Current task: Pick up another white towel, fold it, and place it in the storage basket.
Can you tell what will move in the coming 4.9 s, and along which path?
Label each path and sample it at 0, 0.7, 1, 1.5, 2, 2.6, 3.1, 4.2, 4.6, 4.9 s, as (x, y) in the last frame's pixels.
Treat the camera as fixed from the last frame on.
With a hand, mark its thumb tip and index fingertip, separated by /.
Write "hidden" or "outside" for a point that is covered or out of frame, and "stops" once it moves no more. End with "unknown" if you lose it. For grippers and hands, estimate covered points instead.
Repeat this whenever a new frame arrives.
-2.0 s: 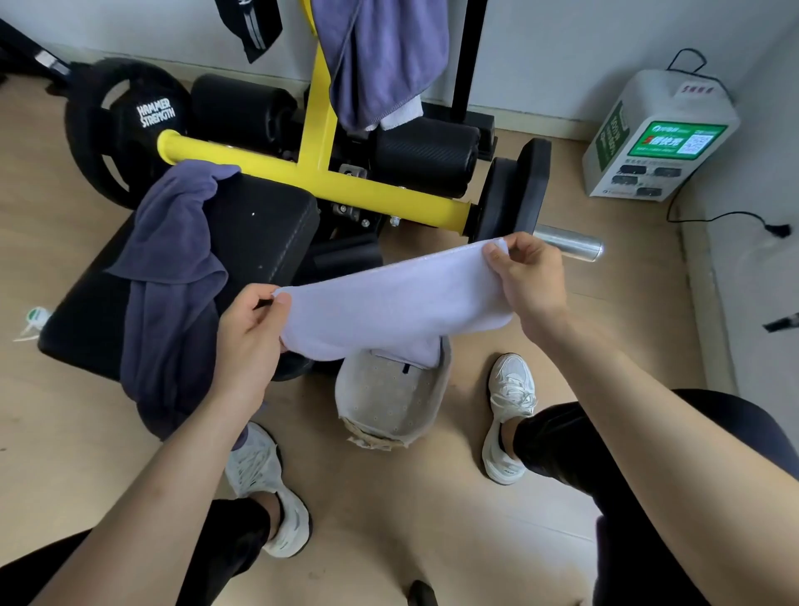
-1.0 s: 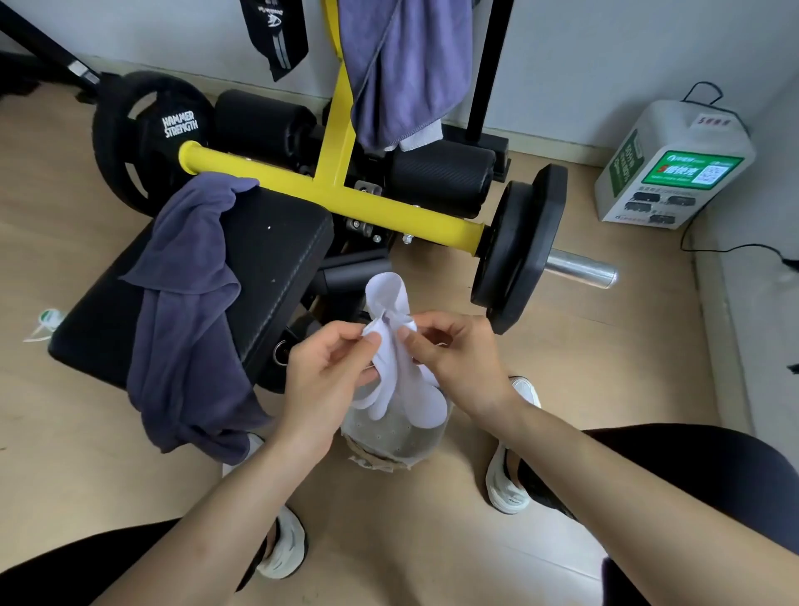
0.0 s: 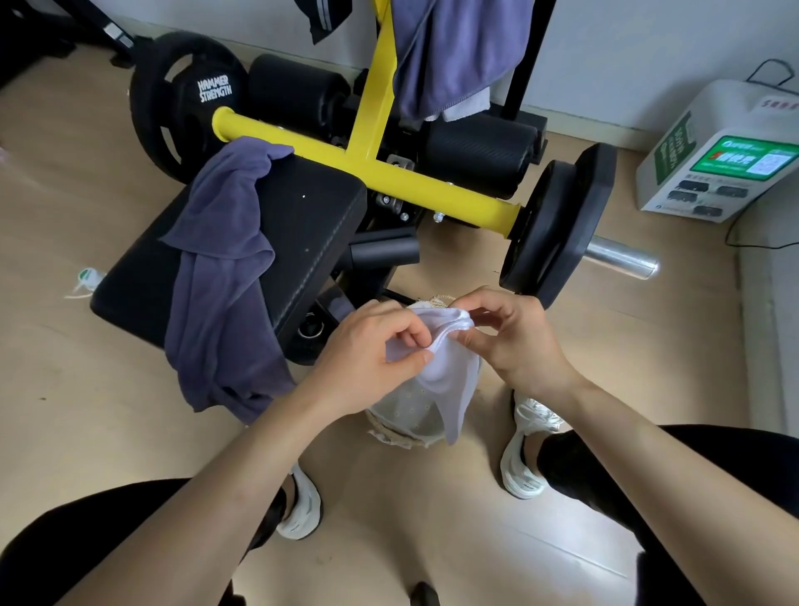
white towel: (443, 360) (451, 336) (441, 340) (422, 332) (420, 334) (446, 314) (444, 353) (431, 336) (431, 326) (444, 334)
left hand: (429, 352)/(425, 348) (380, 362)/(389, 325) (390, 344)/(393, 327) (367, 307)/(385, 274) (370, 295)/(374, 291) (418, 309)/(414, 302) (432, 338)/(422, 330) (402, 318)/(404, 318) (409, 311)/(422, 311) (395, 305)/(395, 293)
right hand: (453, 330)/(448, 316) (474, 311)/(472, 300) (473, 305)/(471, 299) (478, 301)/(478, 301) (469, 295)/(478, 302) (501, 287)/(507, 269) (464, 292)/(477, 294) (457, 316)/(464, 311) (416, 357)/(446, 317) (458, 311)/(463, 304)

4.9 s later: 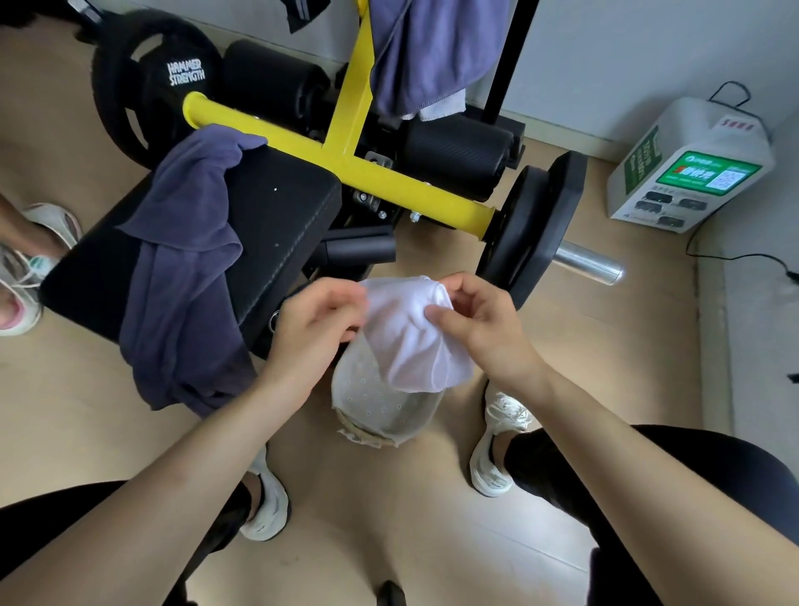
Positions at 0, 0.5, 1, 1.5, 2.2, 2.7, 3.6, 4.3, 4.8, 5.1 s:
white towel: (413, 334) (404, 321) (397, 328) (405, 337) (420, 309) (410, 334) (398, 364) (399, 360) stops
left hand: (364, 304)/(365, 291) (375, 304)/(365, 297) (398, 348)/(367, 278) (379, 357)/(370, 280) (411, 335)/(413, 313) (410, 349)/(412, 287) (410, 366)/(374, 350) (415, 369)/(376, 350) stops
right hand: (428, 311)/(433, 304) (454, 283)/(467, 260) (412, 353)/(415, 287) (396, 356)/(392, 301) (442, 293)/(437, 278) (425, 312)/(437, 272) (442, 377)/(445, 335) (428, 392)/(442, 334) (429, 401)/(437, 350) (432, 397)/(437, 349)

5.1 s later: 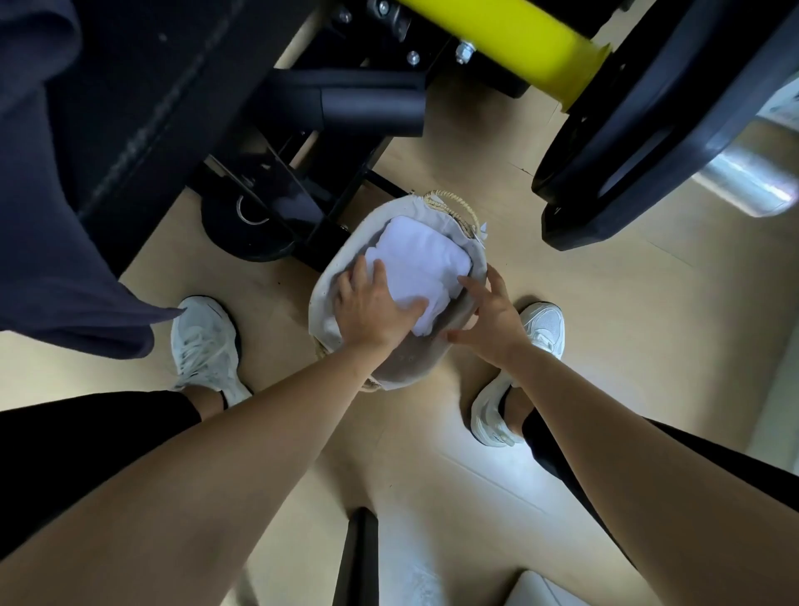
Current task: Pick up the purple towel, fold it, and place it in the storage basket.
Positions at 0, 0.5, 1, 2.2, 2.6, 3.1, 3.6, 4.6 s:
white towel: (412, 277) (395, 338) stops
purple towel: (44, 225) (44, 225) (44, 225) (442, 348) (373, 243) (369, 215) (392, 201) (423, 253)
left hand: (425, 300)/(377, 262) (392, 308)/(389, 269) (42, 161)/outside (381, 311)/(409, 283) (322, 97)/(344, 159) outside/(256, 94) (193, 40)/(215, 66) (336, 226)/(356, 226)
right hand: (442, 337)/(460, 274) (467, 280)/(472, 258) (243, 193)/(234, 175) (437, 228)/(479, 277) (472, 326)/(482, 297) (483, 227)/(474, 236) (652, 97)/(651, 132) (609, 117)/(608, 129)

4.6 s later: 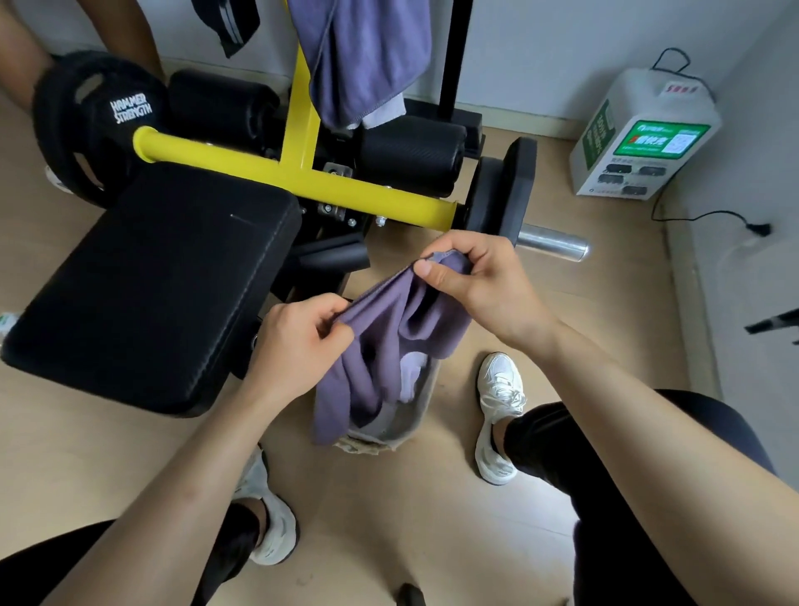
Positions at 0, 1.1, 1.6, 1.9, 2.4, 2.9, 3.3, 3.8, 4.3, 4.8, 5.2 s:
purple towel: (387, 337) (387, 375) (400, 294) (387, 336) (378, 356) (366, 362) (363, 358) (356, 385) (328, 336) (369, 306) (393, 299)
left hand: (339, 327)/(346, 326) (356, 324)/(364, 326) (314, 315)/(316, 321) (315, 286)/(324, 291) (355, 311)/(359, 305) (350, 314)/(359, 304) (347, 309)/(350, 303) (328, 332)/(333, 336) (255, 291)/(262, 289) (239, 276)/(244, 270) (272, 292)/(289, 287)
right hand: (420, 267)/(422, 270) (392, 311)/(399, 315) (459, 235)/(466, 247) (444, 262)/(454, 249) (398, 286)/(397, 294) (372, 324)/(366, 317) (379, 320)/(365, 310) (377, 348)/(379, 342) (426, 348)/(419, 343) (474, 251)/(474, 253) (504, 232)/(507, 236)

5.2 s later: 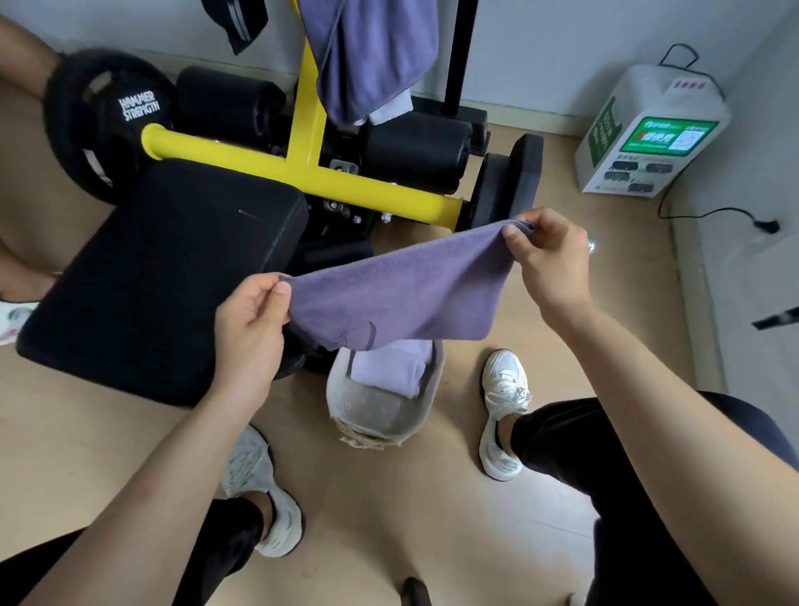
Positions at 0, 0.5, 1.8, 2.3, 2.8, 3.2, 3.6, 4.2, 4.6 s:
purple towel: (399, 294) (399, 302) (382, 340) (394, 328) (388, 326) (365, 353) (422, 322) (437, 300) (403, 301)
left hand: (281, 286)/(297, 282) (285, 290)/(298, 285) (368, 315)/(384, 302) (361, 342)/(358, 288) (360, 306)/(359, 299) (369, 311)/(360, 306) (403, 347)/(395, 343) (364, 344)/(360, 350) (341, 305)/(342, 308)
right hand: (510, 228)/(513, 231) (502, 239)/(506, 243) (381, 314)/(378, 296) (412, 299)/(405, 296) (445, 293)/(434, 285) (376, 315)/(378, 308) (424, 274)/(422, 267) (513, 225)/(511, 220) (456, 260)/(449, 247)

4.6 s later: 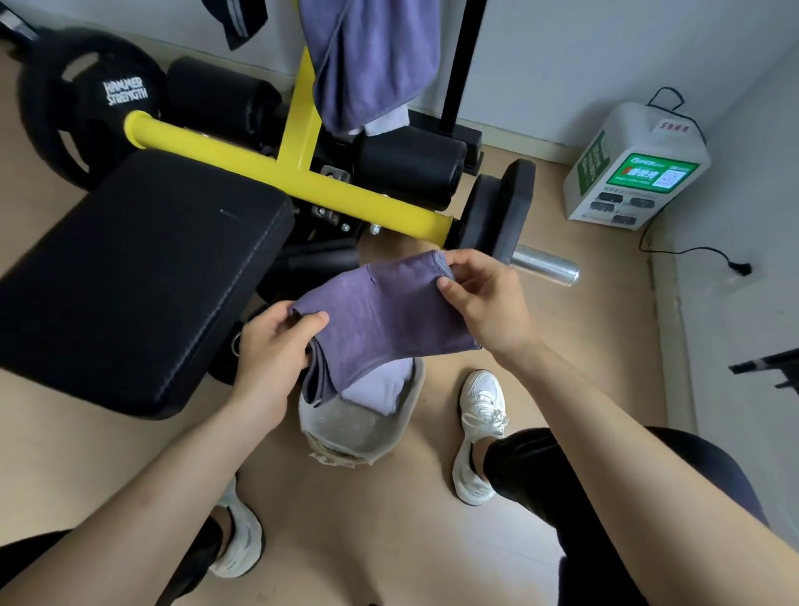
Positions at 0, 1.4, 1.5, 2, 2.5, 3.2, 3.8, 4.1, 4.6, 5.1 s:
purple towel: (385, 319) (384, 325) (385, 324) (339, 345) (355, 344) (361, 338) (353, 374) (346, 402) (344, 417) (341, 419)
left hand: (320, 318)/(320, 321) (338, 347)/(341, 326) (335, 344)/(339, 326) (308, 301)/(301, 298) (340, 339)/(340, 292) (368, 352)/(364, 292) (324, 373)/(311, 341) (324, 399)/(316, 373) (319, 419)/(297, 398) (320, 415)/(311, 398)
right hand: (442, 280)/(435, 267) (413, 280)/(412, 274) (417, 276)/(416, 271) (389, 329)/(360, 286) (394, 333)/(366, 295) (395, 315)/(385, 284) (390, 381)/(383, 331) (374, 419)/(363, 389) (367, 427)/(366, 406) (374, 446)/(346, 418)

